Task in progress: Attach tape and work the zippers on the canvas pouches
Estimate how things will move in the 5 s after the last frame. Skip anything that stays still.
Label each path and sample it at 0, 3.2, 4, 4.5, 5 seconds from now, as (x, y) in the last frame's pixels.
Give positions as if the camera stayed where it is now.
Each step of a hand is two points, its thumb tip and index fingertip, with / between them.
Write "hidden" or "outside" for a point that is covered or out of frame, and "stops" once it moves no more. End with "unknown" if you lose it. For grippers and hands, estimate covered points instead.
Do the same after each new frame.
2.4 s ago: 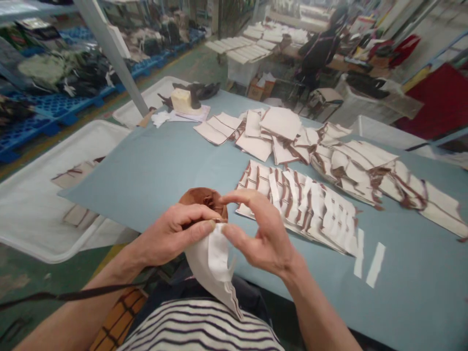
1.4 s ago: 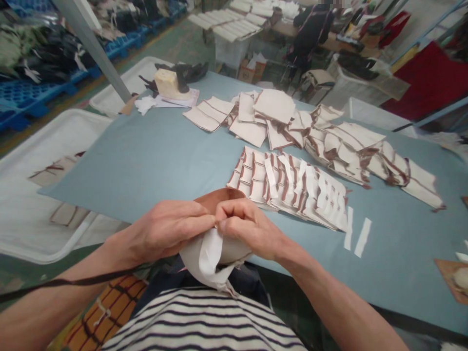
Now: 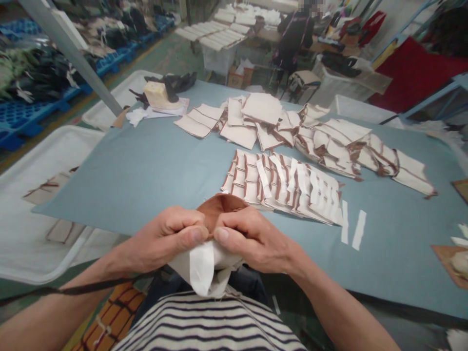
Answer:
cream canvas pouch with brown lining: (230, 174) (230, 176) (190, 174) (194, 192) (221, 227)
left hand: (213, 229)/(180, 246) (228, 182)/(225, 181) (178, 171)/(178, 173) (196, 179)/(195, 203) (218, 221)/(223, 219)
right hand: (215, 235)/(235, 251) (238, 205)/(237, 207) (241, 194)/(234, 200) (213, 197)/(207, 197) (231, 219)/(230, 224)

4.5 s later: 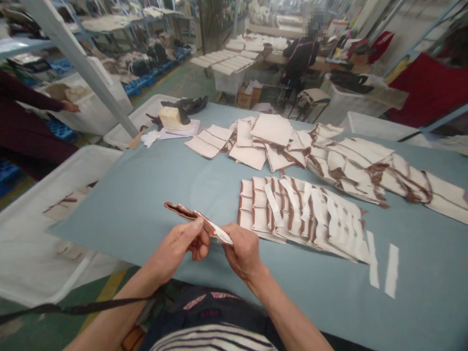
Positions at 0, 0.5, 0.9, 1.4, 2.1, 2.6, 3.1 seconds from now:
cream canvas pouch with brown lining: (200, 223) (226, 277) (235, 313) (243, 338) (243, 346) (238, 330) (255, 348)
left hand: (202, 222)/(200, 245) (224, 275)/(230, 271) (232, 304)/(233, 318) (233, 309)/(226, 335) (243, 329)/outside (237, 321)/(237, 338) (237, 307)/(232, 318)
right hand: (220, 237)/(214, 235) (239, 275)/(238, 275) (235, 309)/(250, 306) (233, 319)/(244, 317) (252, 337)/(250, 343) (254, 315)/(252, 327) (240, 306)/(247, 313)

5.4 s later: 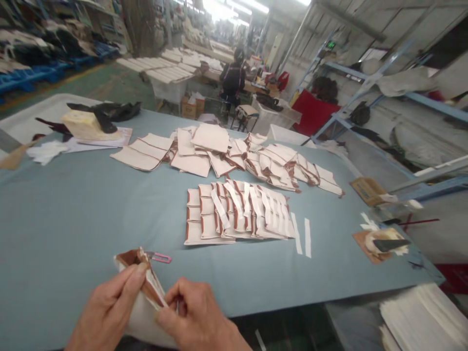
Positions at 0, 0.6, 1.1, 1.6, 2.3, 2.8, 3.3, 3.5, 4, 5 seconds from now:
cream canvas pouch with brown lining: (146, 302) (146, 270) (146, 251) (157, 258) (153, 330) (128, 349) (126, 340) (132, 330) (134, 342) (133, 342)
white tape strip: (220, 209) (222, 214) (214, 208) (183, 243) (185, 330) (169, 314) (166, 310) (164, 305) outside (161, 350)
right hand: (167, 303)/(169, 303) (213, 196)/(218, 194) (202, 193)/(204, 196) (174, 229)/(184, 241) (177, 301)/(184, 320) (164, 306)/(170, 321) (161, 300)/(165, 317) (158, 299)/(164, 315) (182, 342)/outside (143, 311)/(153, 325)

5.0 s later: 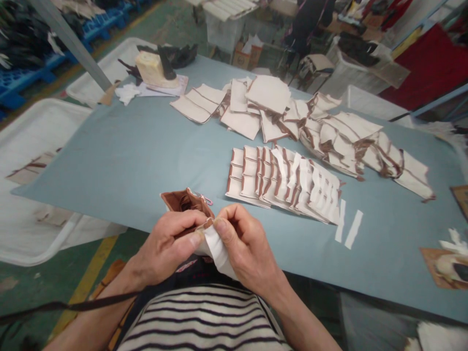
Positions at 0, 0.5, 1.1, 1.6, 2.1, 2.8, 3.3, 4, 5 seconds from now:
cream canvas pouch with brown lining: (205, 236) (207, 236) (215, 248) (216, 257) (215, 257) (217, 284) (238, 285) (238, 290) (237, 295)
white tape strip: (219, 251) (217, 247) (218, 259) (215, 259) (221, 273) (202, 301) (227, 304) (217, 305) (209, 302)
left hand: (203, 232)/(203, 244) (206, 223)/(203, 240) (206, 230)/(197, 251) (211, 229)/(199, 244) (205, 236)/(212, 244) (195, 254)/(209, 262) (216, 252)/(208, 271) (233, 266)/(205, 276) (224, 249)/(196, 271)
right hand: (213, 219)/(217, 232) (213, 216)/(217, 225) (209, 225)/(224, 228) (218, 219)/(224, 235) (210, 237)/(226, 234) (209, 268)/(217, 266) (245, 276)/(247, 278) (228, 270)/(237, 279) (248, 266)/(253, 286)

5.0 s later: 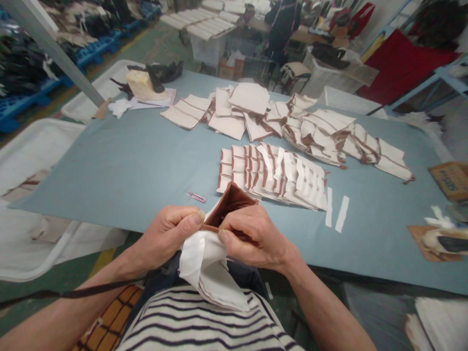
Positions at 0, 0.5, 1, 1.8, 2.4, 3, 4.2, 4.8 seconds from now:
cream canvas pouch with brown lining: (216, 253) (208, 250) (203, 261) (196, 253) (194, 255) (183, 250) (178, 245) (184, 244)
white tape strip: (192, 259) (191, 254) (179, 256) hidden hidden hidden hidden hidden
left hand: (203, 215)/(181, 239) (201, 214)/(178, 240) (187, 204)/(177, 236) (163, 224)/(167, 218) (198, 218)/(194, 230) (183, 209)/(192, 224) (169, 204)/(168, 217) (177, 206)/(187, 211)
right hand: (225, 231)/(231, 247) (204, 211)/(217, 232) (191, 215)/(205, 232) (212, 218)/(221, 230) (213, 215)/(216, 222) (199, 208)/(207, 211) (192, 210)/(197, 214) (189, 211)/(195, 215)

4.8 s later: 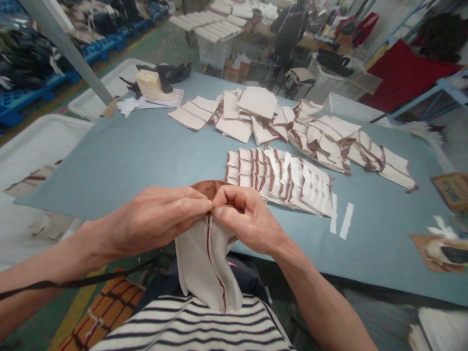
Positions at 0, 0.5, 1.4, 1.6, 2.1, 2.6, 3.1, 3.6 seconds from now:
cream canvas pouch with brown lining: (208, 250) (206, 248) (199, 248) (200, 247) (206, 235) (223, 231) (218, 228) (213, 228)
left hand: (199, 210)/(208, 215) (202, 215)/(193, 226) (213, 215)/(178, 225) (212, 210)/(182, 220) (198, 202)/(174, 221) (199, 198)/(206, 197) (207, 194)/(208, 205) (205, 194)/(207, 205)
right hand: (214, 217)/(218, 221) (221, 217)/(220, 227) (211, 219)/(215, 229) (216, 215)/(217, 224) (226, 211)/(233, 205) (217, 212)/(238, 214) (221, 199)/(228, 207) (217, 196)/(224, 202)

